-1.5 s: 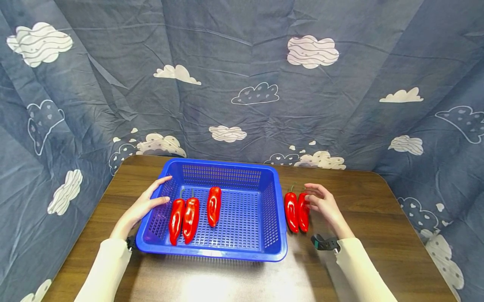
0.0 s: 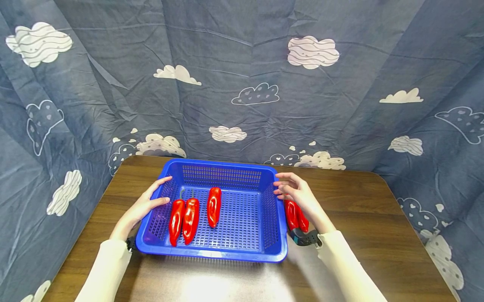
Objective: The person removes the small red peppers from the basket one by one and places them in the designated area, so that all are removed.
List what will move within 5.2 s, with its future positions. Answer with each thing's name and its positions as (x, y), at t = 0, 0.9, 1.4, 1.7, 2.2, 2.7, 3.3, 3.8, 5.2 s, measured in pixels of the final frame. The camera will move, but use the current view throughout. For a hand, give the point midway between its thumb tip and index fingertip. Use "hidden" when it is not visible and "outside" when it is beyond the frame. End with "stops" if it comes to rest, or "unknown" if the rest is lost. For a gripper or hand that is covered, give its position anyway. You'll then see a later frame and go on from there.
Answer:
right hand: (284, 181) (265, 180) (256, 181) (252, 181) (242, 183) (236, 185) (228, 189) (223, 194) (221, 199)

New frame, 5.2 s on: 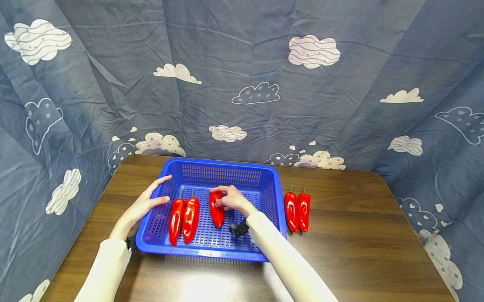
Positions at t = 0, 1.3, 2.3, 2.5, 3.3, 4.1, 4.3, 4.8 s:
red pepper: (217, 209) (221, 201) (231, 198) (234, 198) (252, 196) (265, 195) (269, 194) (278, 194)
right hand: (220, 198) (224, 191) (236, 187) (239, 186) (256, 182) (270, 181) (274, 180) (284, 180)

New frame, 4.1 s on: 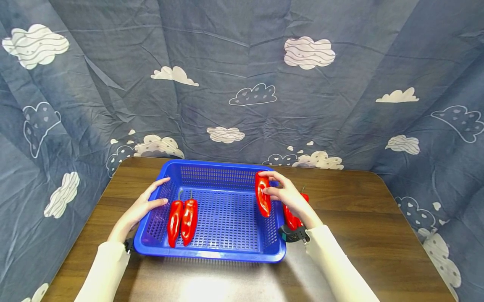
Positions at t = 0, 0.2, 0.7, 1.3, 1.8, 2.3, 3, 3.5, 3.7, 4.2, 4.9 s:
red pepper: (263, 195) (267, 195) (276, 194) (287, 196) (292, 199) (298, 201) (304, 203) (309, 205) (311, 206) (314, 209) (316, 213)
right hand: (268, 181) (272, 181) (281, 180) (294, 183) (299, 185) (305, 187) (310, 190) (315, 192) (317, 194) (320, 196) (321, 201)

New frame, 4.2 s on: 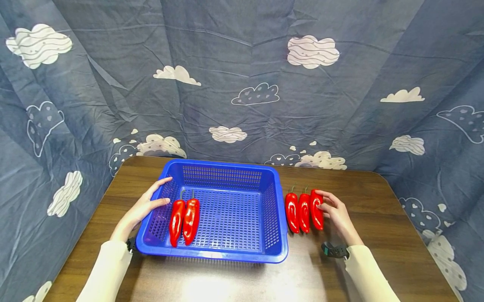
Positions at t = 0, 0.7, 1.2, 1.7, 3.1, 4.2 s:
right hand: (322, 197) (324, 201) (325, 201) (325, 201) (324, 193) (300, 184)

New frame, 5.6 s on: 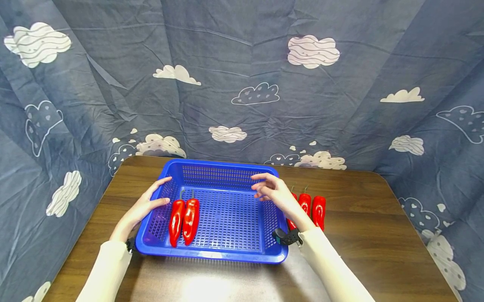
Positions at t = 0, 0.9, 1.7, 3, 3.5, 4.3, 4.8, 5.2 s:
right hand: (262, 182) (238, 187) (224, 191) (205, 207) (201, 209) (200, 214) (200, 212) (202, 207)

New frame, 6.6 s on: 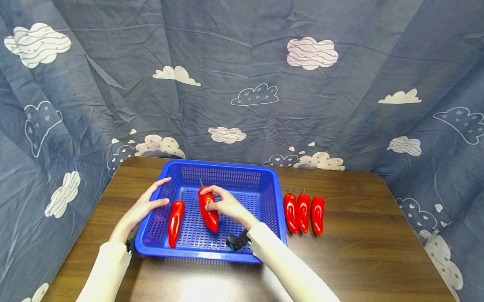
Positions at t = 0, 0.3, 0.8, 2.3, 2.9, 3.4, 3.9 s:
red pepper: (209, 210) (213, 209) (222, 206) (250, 201) (263, 197) (274, 197) (280, 197)
right hand: (211, 201) (216, 199) (225, 197) (253, 191) (268, 187) (279, 185) (286, 185)

